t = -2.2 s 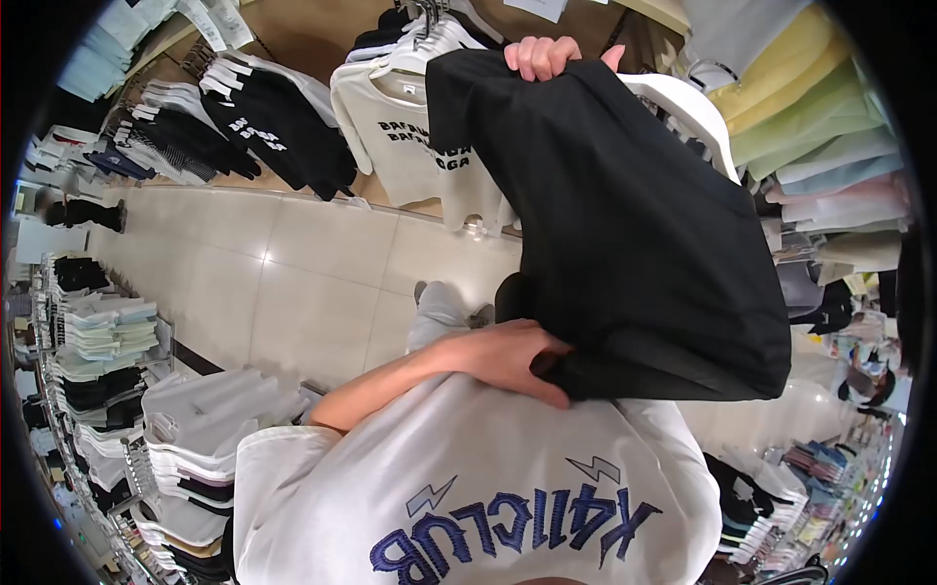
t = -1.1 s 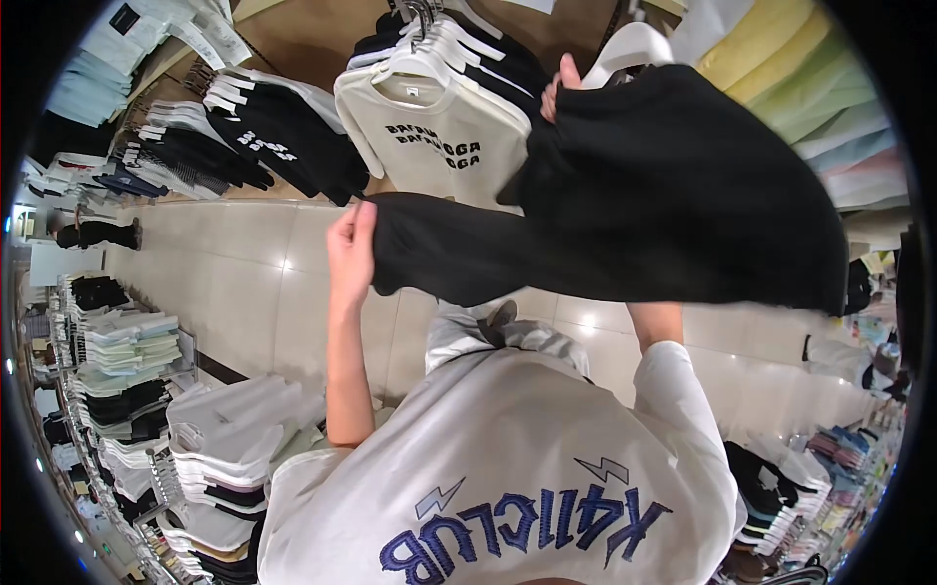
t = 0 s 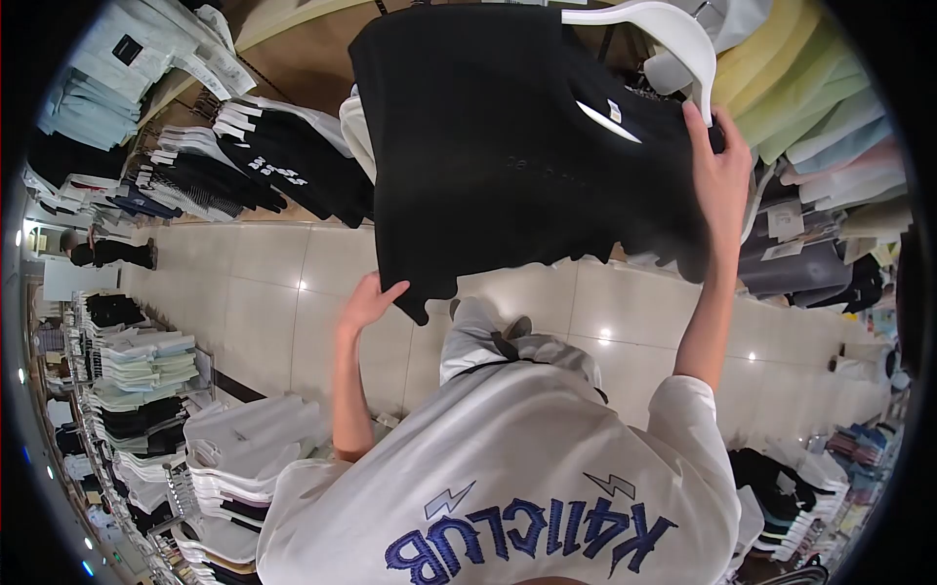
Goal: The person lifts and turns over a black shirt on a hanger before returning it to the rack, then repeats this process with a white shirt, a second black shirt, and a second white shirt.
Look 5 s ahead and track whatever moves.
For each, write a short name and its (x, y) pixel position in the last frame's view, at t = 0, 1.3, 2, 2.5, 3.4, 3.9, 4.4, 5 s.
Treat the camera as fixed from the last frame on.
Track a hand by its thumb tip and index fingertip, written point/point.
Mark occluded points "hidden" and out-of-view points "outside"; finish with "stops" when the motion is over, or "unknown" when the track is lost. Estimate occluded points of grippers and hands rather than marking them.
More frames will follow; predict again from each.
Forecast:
black T-shirt on a white hanger: (527, 161) (509, 198) (449, 214) (451, 223) (476, 235) (476, 220) (488, 194) (483, 214)
left hand: (406, 287)/(401, 282) (379, 232)/(399, 223) (480, 248)/(482, 254) (481, 251)/(481, 263) (466, 252)/(466, 264) (475, 248)/(483, 270) (433, 227)/(430, 237) (396, 169)/(372, 151)
right hand: (689, 104)/(699, 114) (620, 148)/(641, 150) (481, 275)/(495, 261) (474, 291)/(490, 276) (516, 245)/(521, 248) (526, 231)/(529, 234) (556, 201)/(554, 189) (550, 208)/(563, 173)

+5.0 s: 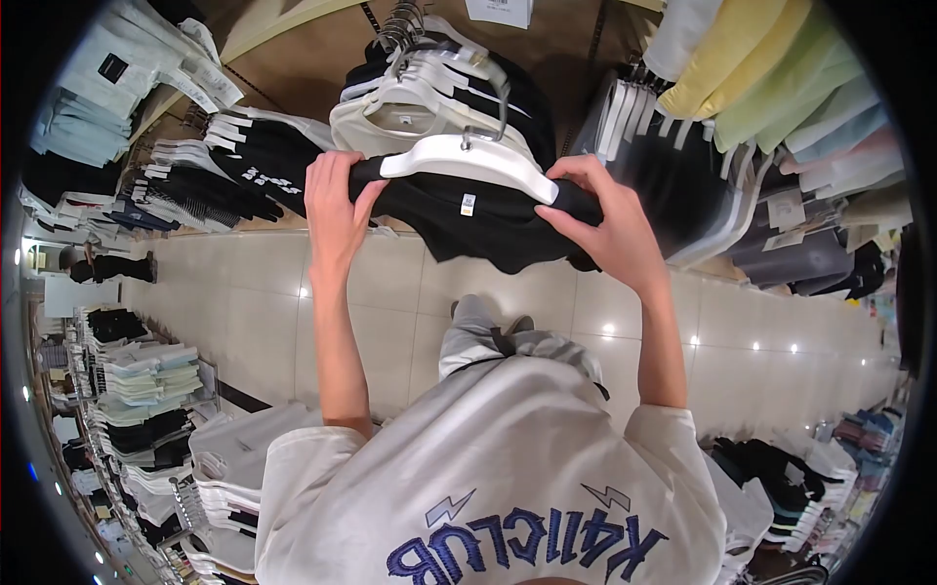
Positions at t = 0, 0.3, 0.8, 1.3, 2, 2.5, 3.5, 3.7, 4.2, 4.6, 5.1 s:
black T-shirt on a white hanger: (476, 219) (480, 230) (468, 216) (491, 195) (498, 188) (511, 157) (490, 177) (488, 174) (487, 179) (503, 169) (540, 178)
left hand: (385, 176)/(359, 159) (391, 174)/(341, 172) (302, 159)/(273, 182) (342, 137)/(310, 166) (343, 128)/(319, 159) (304, 130)/(285, 144) (255, 173)/(253, 176) (265, 170)/(265, 182) (271, 165)/(275, 200) (267, 165)/(271, 193) (294, 161)/(294, 177)
right hand: (545, 211)/(557, 174) (569, 198)/(580, 165) (578, 238)/(599, 217) (518, 255)/(530, 225) (562, 234)/(544, 222) (629, 225)/(625, 198) (558, 252)/(571, 207) (550, 250)/(543, 226) (589, 231)/(559, 222) (582, 240)/(564, 223) (524, 269)/(535, 277)

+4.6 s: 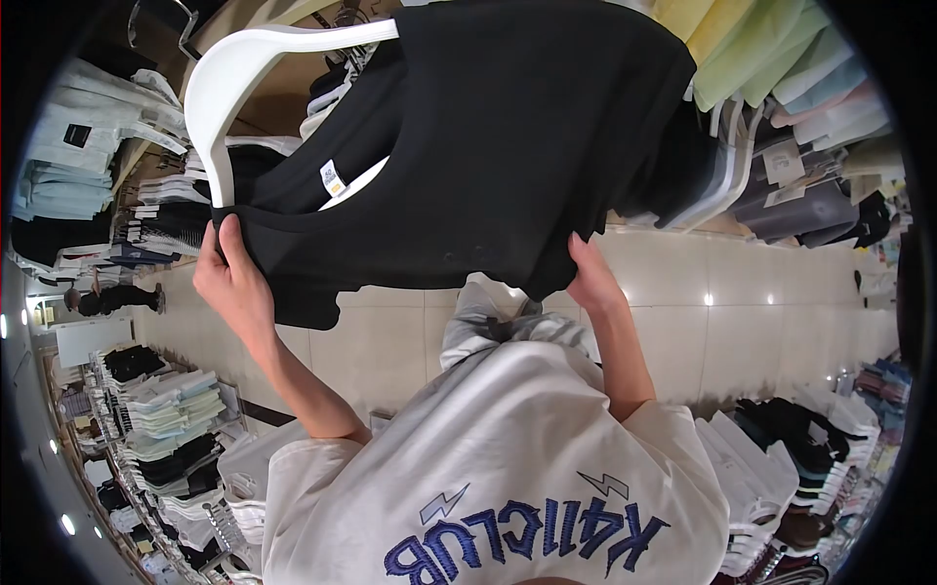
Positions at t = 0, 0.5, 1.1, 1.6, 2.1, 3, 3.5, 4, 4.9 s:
black T-shirt on a white hanger: (461, 168) (505, 170) (454, 197) (469, 183) (461, 176) (458, 181) (468, 204) (467, 206) (485, 208)
left hand: (224, 213)/(238, 235) (248, 205)/(254, 217) (275, 180)/(249, 189) (289, 157)/(255, 165) (300, 146)/(275, 174) (336, 161)/(304, 178) (374, 177)/(332, 178) (301, 215)/(326, 195) (453, 257)/(476, 234)
right hand: (560, 228)/(544, 210) (506, 264)/(523, 267) (509, 268)/(501, 246) (524, 253)/(514, 241) (535, 236)/(529, 221) (576, 171)/(626, 129) (575, 173)/(592, 160) (627, 143)/(639, 133) (639, 131)/(653, 132)

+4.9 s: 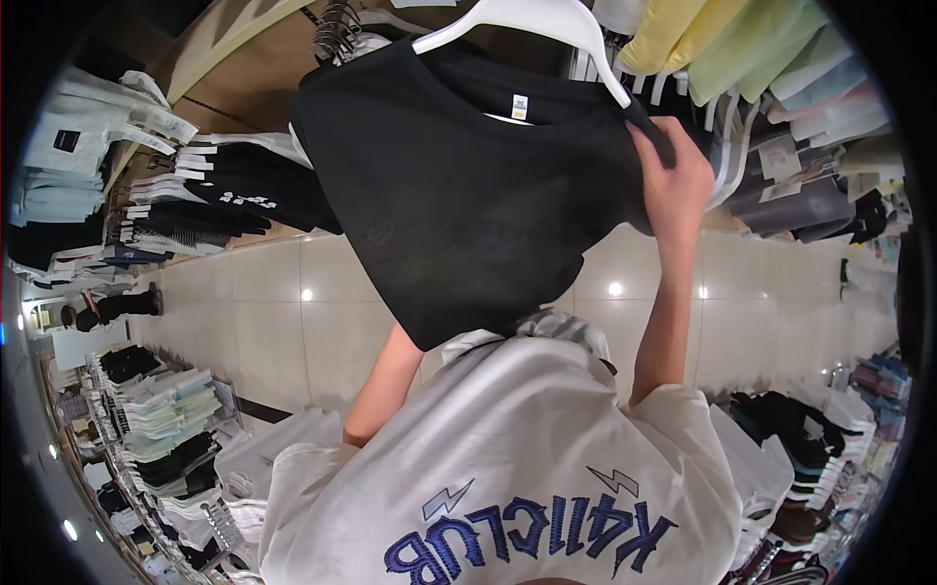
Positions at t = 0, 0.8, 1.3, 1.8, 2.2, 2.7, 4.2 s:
black T-shirt on a white hanger: (476, 205) (477, 223) (487, 236) (481, 236) (508, 228) (614, 231) (649, 157)
left hand: (444, 255)/(467, 230) (460, 275)/(468, 242) (475, 289)/(471, 249) (479, 288)/(474, 252) (483, 268)/(471, 249) (481, 226)/(505, 230) (463, 197)/(474, 202)
right hand: (634, 127)/(647, 128) (627, 151)/(645, 145) (629, 170)/(645, 165) (621, 173)/(639, 164) (621, 204)/(635, 197) (733, 272)/(748, 271) (710, 134)/(726, 141)

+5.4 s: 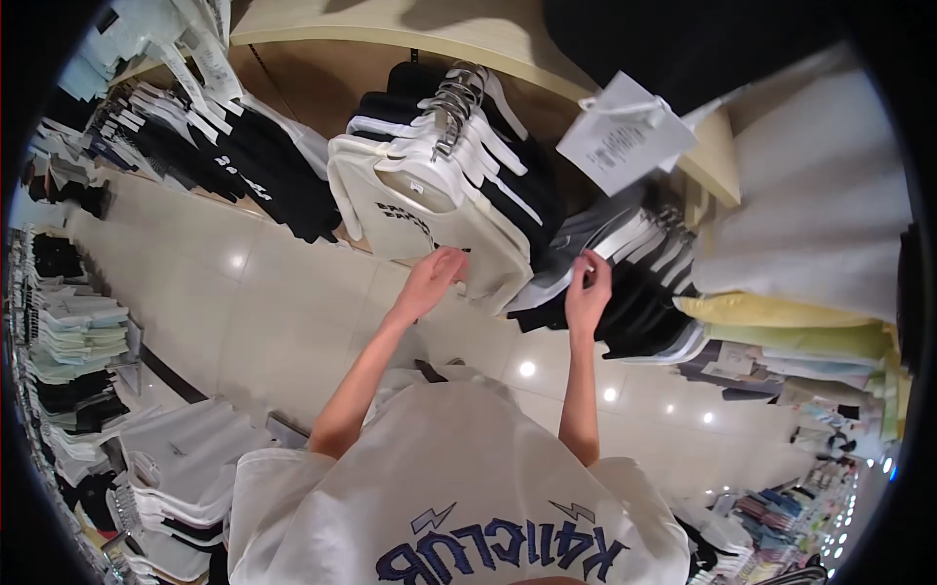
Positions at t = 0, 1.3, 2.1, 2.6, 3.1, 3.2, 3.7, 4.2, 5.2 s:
white T-shirt on a white hanger: hidden (504, 201) (565, 318) (614, 394) (571, 428) (562, 424) (510, 392) (536, 378) (513, 373)
left hand: (458, 255)/(465, 258) (461, 223)/(464, 182) (460, 277)/(461, 238) (507, 348)/(505, 311) (476, 372)/(466, 364) (466, 370)/(444, 366) (394, 353)/(369, 357) (364, 338)/(355, 338) (384, 348)/(368, 348)
right hand: (580, 261)/(588, 252) (519, 215)/(528, 215) (620, 363)/(626, 367) (681, 447)/(685, 452) (652, 436)/(664, 441) (643, 428)/(656, 433) (602, 394)/(626, 377) (499, 429)/(505, 393) (516, 415)/(496, 390)

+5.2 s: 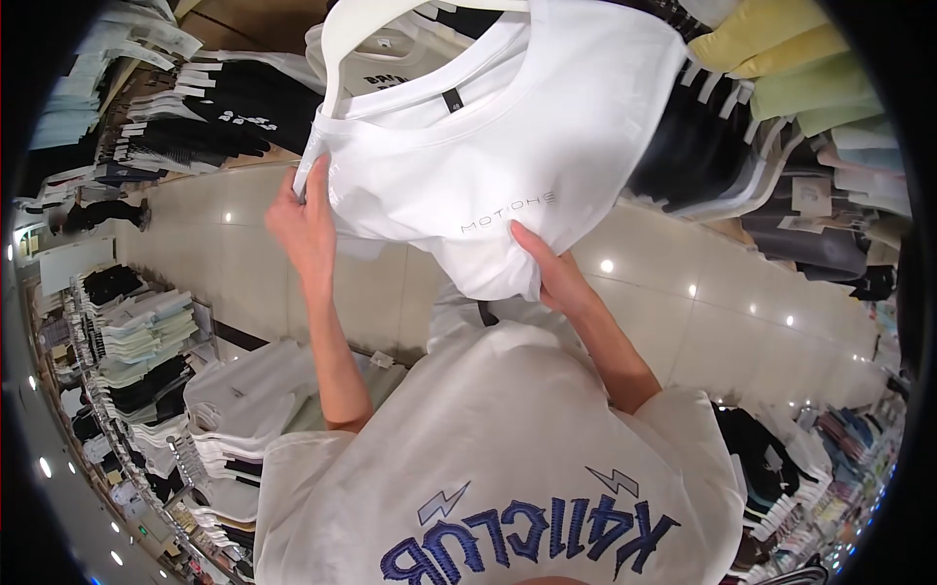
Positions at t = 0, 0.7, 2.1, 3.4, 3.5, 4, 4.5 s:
white T-shirt on a white hanger: (498, 168) (503, 170) (474, 153) (476, 187) (474, 188) (433, 188) (370, 180)
left hand: (321, 158)/(320, 173) (333, 159)/(325, 177) (282, 174)/(276, 190) (294, 186)/(276, 217) (295, 189)/(274, 220) (293, 197)/(267, 226) (278, 164)/(260, 181)
right hand: (512, 222)/(497, 210) (544, 214)/(519, 202) (610, 171)/(599, 158) (627, 173)/(608, 161) (633, 174)/(614, 161) (645, 156)/(626, 131) (498, 125)/(519, 124)

